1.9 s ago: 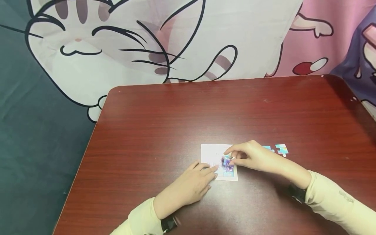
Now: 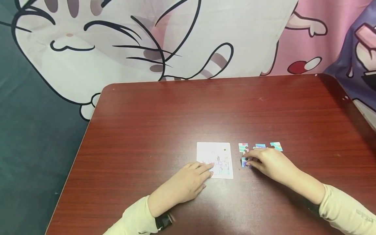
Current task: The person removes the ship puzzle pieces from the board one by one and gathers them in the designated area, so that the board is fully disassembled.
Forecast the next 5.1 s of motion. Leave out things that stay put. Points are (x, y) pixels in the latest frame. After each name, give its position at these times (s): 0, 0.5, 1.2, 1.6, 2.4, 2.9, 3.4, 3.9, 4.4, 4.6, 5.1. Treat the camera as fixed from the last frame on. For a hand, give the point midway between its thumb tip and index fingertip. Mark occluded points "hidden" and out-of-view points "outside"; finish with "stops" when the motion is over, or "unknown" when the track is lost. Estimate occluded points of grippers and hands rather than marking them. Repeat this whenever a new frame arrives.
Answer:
left hand: (209, 181) (209, 181) (213, 177) (218, 182) (218, 184) (219, 185) (218, 185) (217, 182) stops
right hand: (246, 162) (246, 162) (247, 163) (246, 164) (236, 156) (222, 155) (214, 157) stops

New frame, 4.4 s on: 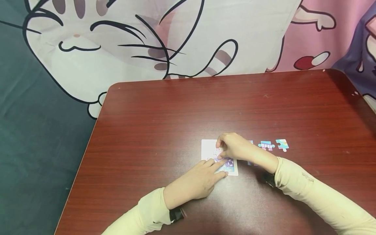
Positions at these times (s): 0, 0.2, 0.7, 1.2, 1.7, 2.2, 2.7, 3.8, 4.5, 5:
pink and purple puzzle piece with blue tab: (219, 157) (219, 156) (219, 156) (220, 156) (220, 152) (227, 155) (242, 158) (269, 163) stops
right hand: (219, 154) (219, 154) (219, 154) (220, 154) (221, 150) (228, 151) (245, 156) (272, 160) stops

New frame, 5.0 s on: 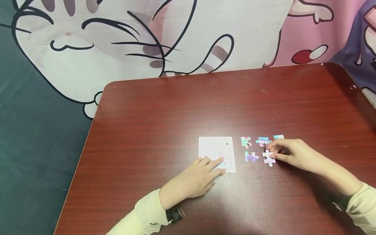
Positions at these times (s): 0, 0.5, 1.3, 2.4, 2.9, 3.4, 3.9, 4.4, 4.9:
right hand: (270, 155) (271, 155) (258, 152) (227, 153) (224, 154) (225, 156) (225, 155) (225, 154) (229, 151)

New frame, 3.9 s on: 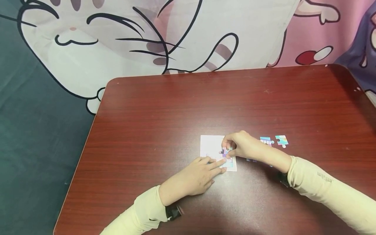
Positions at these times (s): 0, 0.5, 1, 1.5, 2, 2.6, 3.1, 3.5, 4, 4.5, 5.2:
pink and violet edge puzzle piece: (226, 153) (226, 153) (227, 152) (239, 153) (258, 157) (278, 162) (287, 162) (290, 159) stops
right hand: (227, 154) (226, 153) (231, 150) (243, 153) (263, 156) (282, 162) (291, 163) (294, 158) stops

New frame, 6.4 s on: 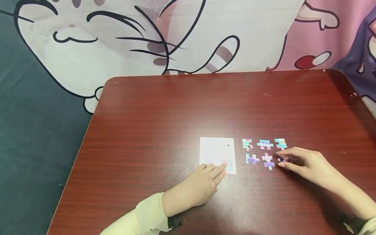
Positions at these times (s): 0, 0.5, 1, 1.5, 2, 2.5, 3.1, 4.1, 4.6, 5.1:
blue corner puzzle piece with yellow spot: hidden hidden hidden hidden hidden hidden (206, 160) (207, 155) (213, 153) (224, 153)
right hand: (280, 161) (259, 162) (242, 159) (222, 156) (210, 158) (209, 161) (208, 163) (209, 155) (216, 151) (227, 151)

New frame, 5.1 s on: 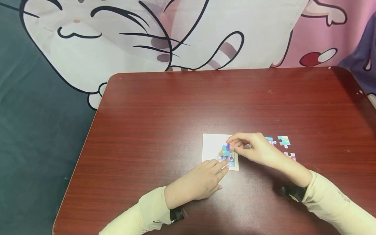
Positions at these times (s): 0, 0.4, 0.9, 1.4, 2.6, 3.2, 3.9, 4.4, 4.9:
blue corner puzzle piece with yellow spot: (227, 150) (238, 156) (251, 165) (257, 170) (257, 173) stops
right hand: (230, 148) (242, 152) (255, 161) (260, 168) (261, 170) (256, 167) (239, 157) (227, 154) (221, 157)

